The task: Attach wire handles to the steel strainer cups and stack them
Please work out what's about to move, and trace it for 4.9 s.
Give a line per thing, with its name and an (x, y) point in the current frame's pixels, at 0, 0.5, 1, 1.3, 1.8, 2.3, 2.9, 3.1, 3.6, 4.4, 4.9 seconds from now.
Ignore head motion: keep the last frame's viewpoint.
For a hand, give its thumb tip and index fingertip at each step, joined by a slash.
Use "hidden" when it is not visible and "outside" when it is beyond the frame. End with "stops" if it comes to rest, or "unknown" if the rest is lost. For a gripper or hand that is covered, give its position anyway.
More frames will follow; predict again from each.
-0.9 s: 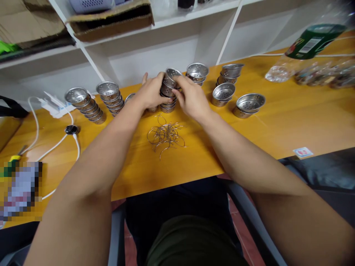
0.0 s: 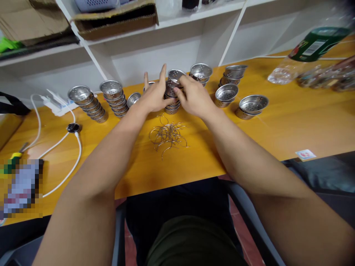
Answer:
perforated steel strainer cup: (235, 72) (235, 72) (232, 72) (235, 66) (256, 38) (147, 119) (145, 122) (148, 120) (151, 124) (144, 120) (147, 123)
perforated steel strainer cup: hidden hidden hidden hidden (228, 58) (142, 130) (143, 129) (143, 129) (146, 129) (140, 127) (141, 131)
left hand: (172, 101)/(173, 76) (174, 101)/(170, 65) (160, 139)/(161, 127) (154, 135)/(153, 125) (153, 135)/(148, 115) (156, 137)/(146, 114) (156, 133)/(147, 114) (153, 133)/(147, 113) (155, 135)/(151, 110) (153, 129)/(141, 114) (154, 134)/(149, 118)
right hand: (168, 89)/(169, 87) (178, 85)/(178, 75) (220, 85)/(227, 79) (222, 79)/(232, 73) (226, 60)/(238, 54) (144, 133)/(155, 123) (147, 125)/(152, 122) (152, 121)/(154, 112) (155, 119)/(152, 116) (160, 116)/(162, 115) (152, 135)/(147, 117)

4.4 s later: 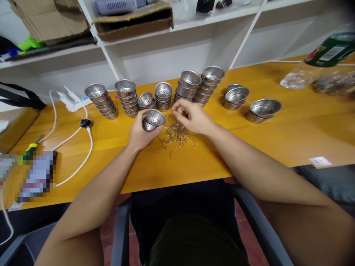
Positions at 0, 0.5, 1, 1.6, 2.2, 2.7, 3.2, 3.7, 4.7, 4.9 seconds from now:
perforated steel strainer cup: (155, 118) (159, 120) (235, 49) (218, 66) stops
perforated steel strainer cup: (149, 125) (152, 129) (156, 126) (157, 125) (158, 125) (156, 126) (159, 124) (160, 123) (159, 121) (167, 101)
left hand: (162, 127)/(151, 112) (165, 131)/(159, 117) (161, 129)/(157, 115) (167, 135)/(159, 115) (169, 138)/(159, 118) (169, 141)/(161, 118) (170, 137)/(160, 115) (171, 134)/(160, 114) (166, 132)/(157, 116) (165, 131)/(156, 114)
right hand: (171, 115)/(172, 114) (163, 133)/(158, 115) (218, 66)/(222, 60) (209, 78)/(208, 77) (208, 75)/(206, 68) (169, 130)/(167, 135) (162, 124)/(163, 117) (163, 118)/(162, 118) (166, 133)/(156, 125) (172, 115)/(169, 113)

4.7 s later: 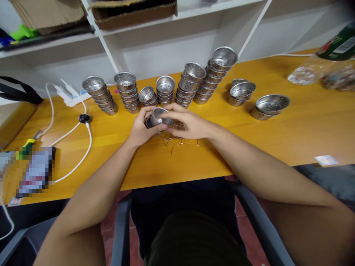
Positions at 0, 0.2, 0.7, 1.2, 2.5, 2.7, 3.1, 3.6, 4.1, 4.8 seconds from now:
perforated steel strainer cup: (160, 117) (169, 95) (200, 59) (195, 66) stops
perforated steel strainer cup: (151, 123) (154, 123) (155, 124) (156, 124) (172, 121) (167, 122) (163, 120) (165, 122) (133, 103) (91, 80)
left hand: (167, 128)/(157, 111) (166, 127)/(156, 109) (167, 127)/(159, 112) (168, 127)/(160, 113) (171, 134)/(165, 116) (176, 137)/(169, 113) (169, 129)/(168, 114) (169, 130)/(167, 116) (146, 117)/(126, 94) (103, 90)/(79, 76)
right hand: (167, 130)/(157, 120) (174, 110)/(171, 108) (191, 74)/(189, 73) (193, 74)/(188, 80) (168, 117)/(169, 111) (164, 118)/(166, 112) (166, 113)/(164, 115) (164, 114)/(168, 114) (172, 115)/(175, 113) (171, 123)/(172, 123)

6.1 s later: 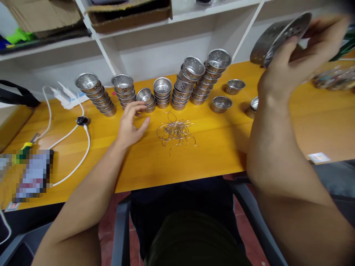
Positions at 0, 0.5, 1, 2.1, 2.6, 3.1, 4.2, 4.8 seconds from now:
perforated steel strainer cup: (280, 41) (160, 122) (157, 121) (152, 116) (165, 106) (162, 81) stops
perforated steel strainer cup: (221, 104) (221, 104) (221, 104) (221, 104) (221, 104) (221, 104) (212, 104) (159, 124)
left hand: (148, 119)/(148, 110) (169, 134)/(162, 112) (161, 131)/(159, 113) (159, 127)/(147, 111) (156, 126)/(152, 113) (156, 126)/(152, 117) (158, 128)/(155, 119) (164, 136)/(161, 111)
right hand: (295, 23)/(280, 38) (166, 115)/(161, 110) (161, 130)/(162, 130) (165, 119)/(177, 122) (166, 120)/(153, 95) (170, 98)/(160, 78) (207, 112)/(209, 109) (154, 132)/(169, 127)

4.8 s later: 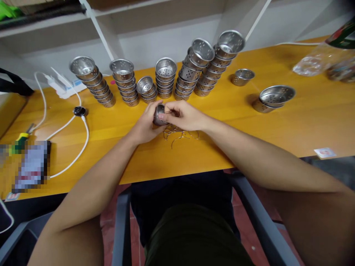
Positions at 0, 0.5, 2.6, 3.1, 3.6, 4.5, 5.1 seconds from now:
perforated steel strainer cup: (161, 115) (156, 108) (164, 61) stops
perforated steel strainer cup: (276, 96) (276, 96) (276, 96) (221, 99) (176, 101) (158, 110) (161, 111)
perforated steel strainer cup: hidden hidden (263, 105) hidden hidden (152, 117) (154, 119)
left hand: (166, 128)/(163, 101) (167, 120)/(155, 95) (160, 119)/(158, 111) (160, 119)/(158, 112) (168, 129)/(158, 99) (165, 124)/(159, 102) (166, 123)/(158, 104)
right hand: (156, 123)/(171, 119) (171, 97)/(181, 108) (258, 70)/(282, 55) unknown

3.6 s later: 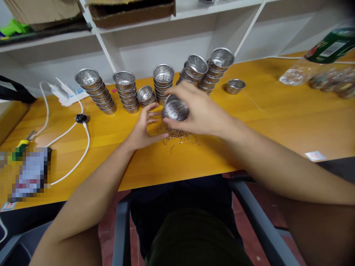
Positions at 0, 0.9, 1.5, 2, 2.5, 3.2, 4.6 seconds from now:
perforated steel strainer cup: (176, 109) (159, 118) (162, 118) (159, 116) (154, 117) (157, 87) (143, 93)
perforated steel strainer cup: hidden (152, 123) (154, 125) (152, 123) (148, 123) (139, 116) (142, 109)
left hand: (168, 135)/(158, 107) (165, 130)/(159, 110) (166, 129)/(158, 111) (163, 126)/(155, 109) (163, 125)/(152, 115) (150, 120)/(139, 106) (153, 120)/(134, 98)
right hand: (165, 121)/(162, 97) (163, 123)/(166, 116) (162, 114)/(165, 111) (161, 109)/(166, 108) (172, 118)/(169, 116) (159, 106)/(148, 73) (143, 111)/(142, 98)

